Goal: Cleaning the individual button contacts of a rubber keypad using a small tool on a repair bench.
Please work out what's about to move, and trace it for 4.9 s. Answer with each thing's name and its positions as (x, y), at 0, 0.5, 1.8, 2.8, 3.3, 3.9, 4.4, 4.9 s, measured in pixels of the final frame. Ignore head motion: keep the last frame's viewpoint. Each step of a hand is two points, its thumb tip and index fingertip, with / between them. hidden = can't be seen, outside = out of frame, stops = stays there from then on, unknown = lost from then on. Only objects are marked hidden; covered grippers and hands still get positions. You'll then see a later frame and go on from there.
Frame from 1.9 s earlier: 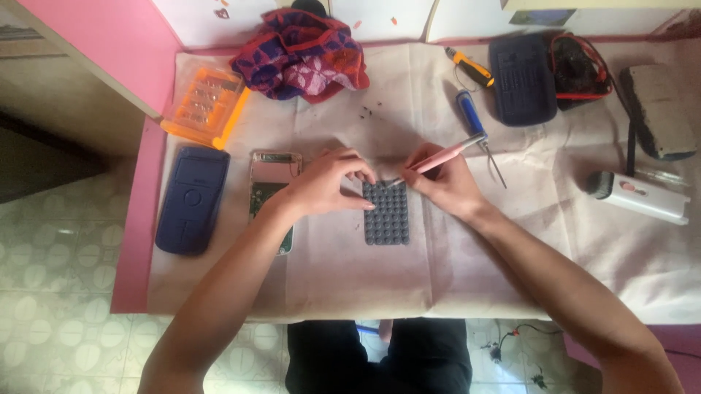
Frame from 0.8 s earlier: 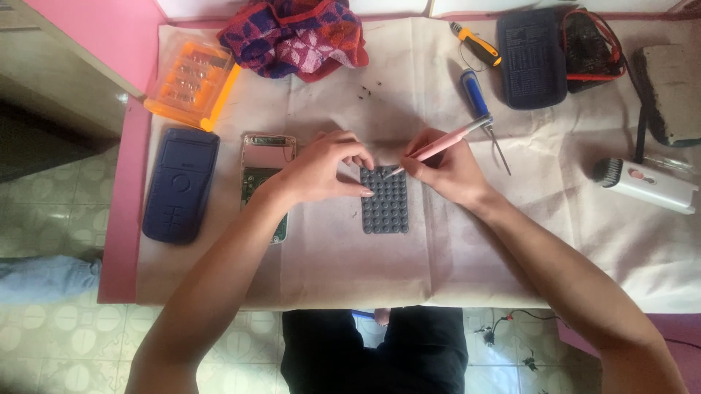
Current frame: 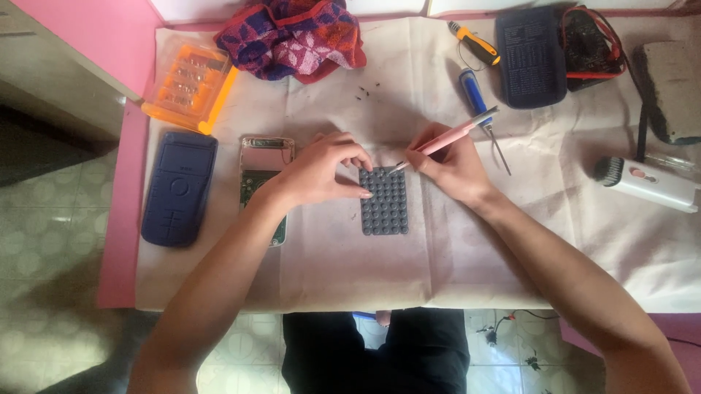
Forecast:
pink pen-shaped tool: (444, 140) (443, 140) (450, 136) (460, 130) (456, 132) (451, 135) stops
right hand: (401, 156)/(406, 149) (401, 156)/(406, 149) (406, 152)/(411, 145) (419, 145)/(423, 141) (415, 146)/(421, 141) (408, 152)/(413, 144) stops

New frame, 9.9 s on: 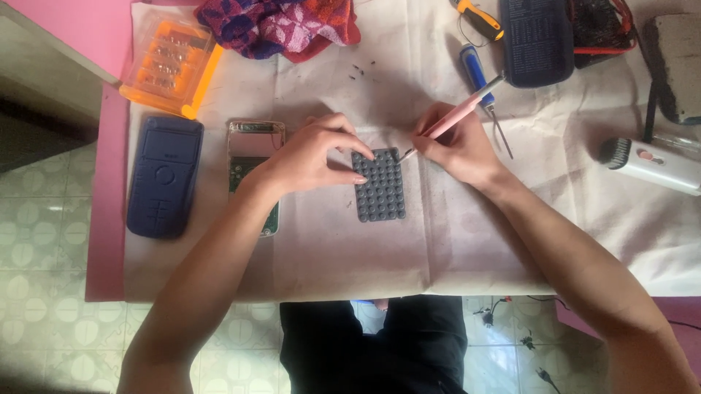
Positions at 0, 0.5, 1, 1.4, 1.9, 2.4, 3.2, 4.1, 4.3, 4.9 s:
left hand: (364, 183)/(368, 159) (363, 183)/(367, 159) (364, 185)/(368, 159) (363, 184)/(368, 160) (364, 185)/(368, 159) (363, 184)/(368, 160) (363, 185)/(368, 159) (364, 185)/(368, 159) (364, 185)/(368, 159) (361, 166)/(364, 155)

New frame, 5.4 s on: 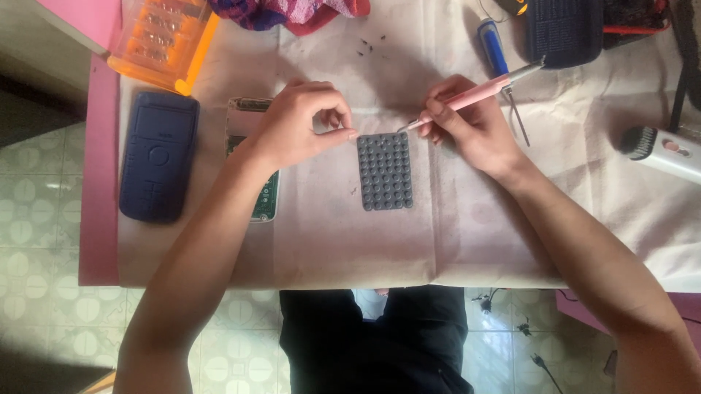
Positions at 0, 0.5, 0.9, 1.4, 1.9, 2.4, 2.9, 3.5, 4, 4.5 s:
pink pen-shaped tool: (472, 96) (481, 99) (465, 111) (481, 103) (482, 111) (437, 132) stops
left hand: (352, 131)/(351, 127) (355, 152)/(349, 138) (355, 145)/(351, 137) (358, 146)/(350, 139) (362, 143)/(365, 137) (360, 150)/(359, 144) stops
right hand: (426, 104)/(422, 103) (422, 116)/(431, 112) (411, 127)/(418, 119) (427, 124)/(438, 125) (422, 127)/(433, 120) (383, 146)/(399, 146) stops

